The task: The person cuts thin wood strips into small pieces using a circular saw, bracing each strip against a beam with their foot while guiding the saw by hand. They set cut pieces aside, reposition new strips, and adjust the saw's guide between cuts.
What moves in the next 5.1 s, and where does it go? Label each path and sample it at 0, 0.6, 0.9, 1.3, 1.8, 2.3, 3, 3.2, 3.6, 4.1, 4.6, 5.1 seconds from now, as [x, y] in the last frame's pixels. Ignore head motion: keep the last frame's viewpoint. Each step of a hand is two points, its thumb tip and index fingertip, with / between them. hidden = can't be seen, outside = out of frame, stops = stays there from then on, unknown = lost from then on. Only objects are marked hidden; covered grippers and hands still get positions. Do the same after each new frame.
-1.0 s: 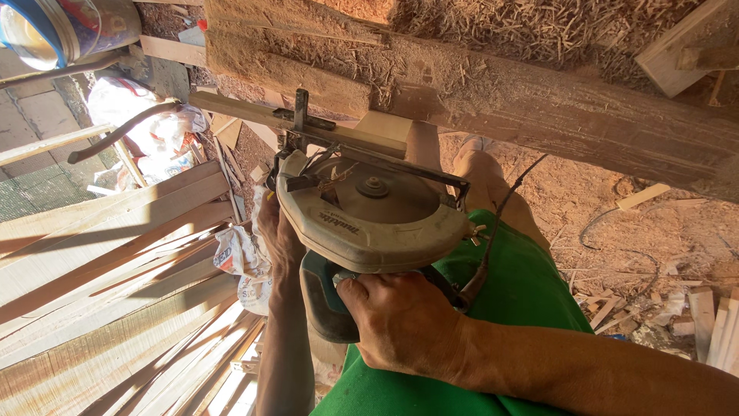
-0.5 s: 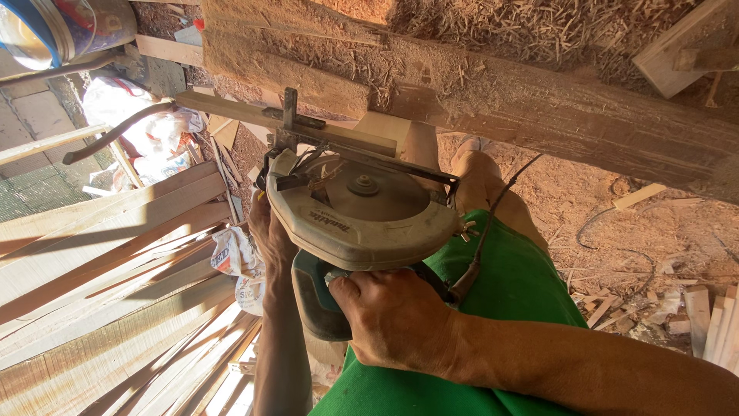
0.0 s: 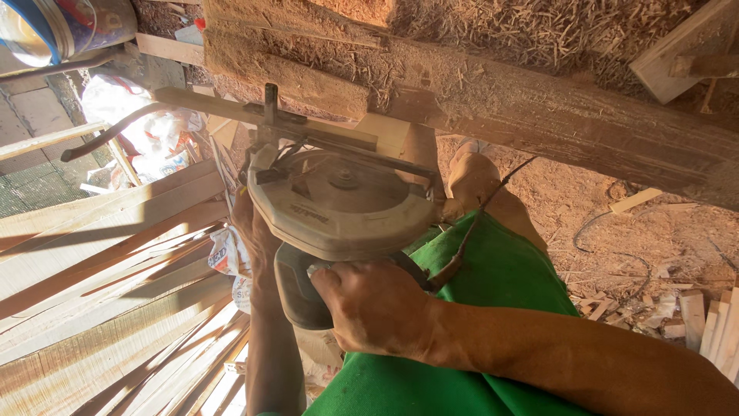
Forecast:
Makita circular saw with guide fence: [339, 215] [271, 249] [374, 270] [490, 240] [465, 235] [423, 237] [395, 238] [389, 236] [380, 232] [368, 228] [351, 222] [320, 211]
left hand: [261, 189]/[268, 187] [188, 253]/[188, 231] [288, 257]/[282, 246] [396, 199]/[385, 183] [377, 202]/[369, 189] [340, 208]/[342, 202] [318, 210]/[319, 198] [313, 208]/[314, 197] [307, 204]/[307, 196] [296, 199]/[299, 192] [282, 196]/[282, 186] [263, 189]/[261, 175]
right hand: [338, 318]/[330, 288] [328, 345]/[294, 317] [410, 379]/[385, 345] [493, 339]/[486, 307] [460, 334]/[453, 297] [433, 331]/[429, 314] [401, 324]/[402, 312] [394, 326]/[394, 309] [380, 326]/[382, 304] [365, 324]/[365, 295] [345, 324]/[345, 289] [314, 296]/[317, 281]

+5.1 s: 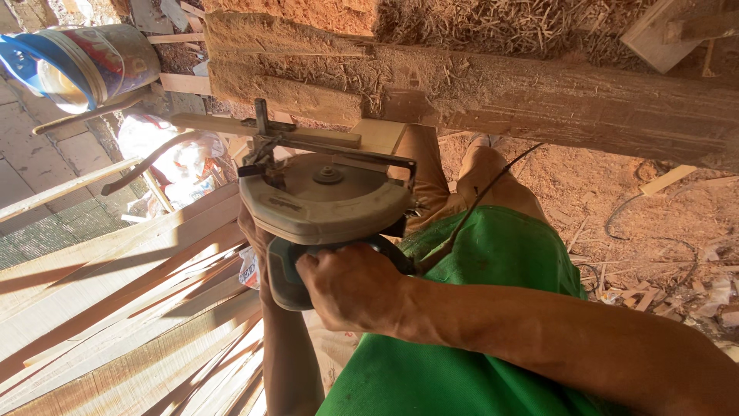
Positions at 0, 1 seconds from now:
Makita circular saw with guide fence: [323, 210] [575, 230]
left hand: [271, 195]/[269, 184] [337, 147]/[378, 139]
right hand: [320, 290]/[322, 276] [572, 304]/[594, 269]

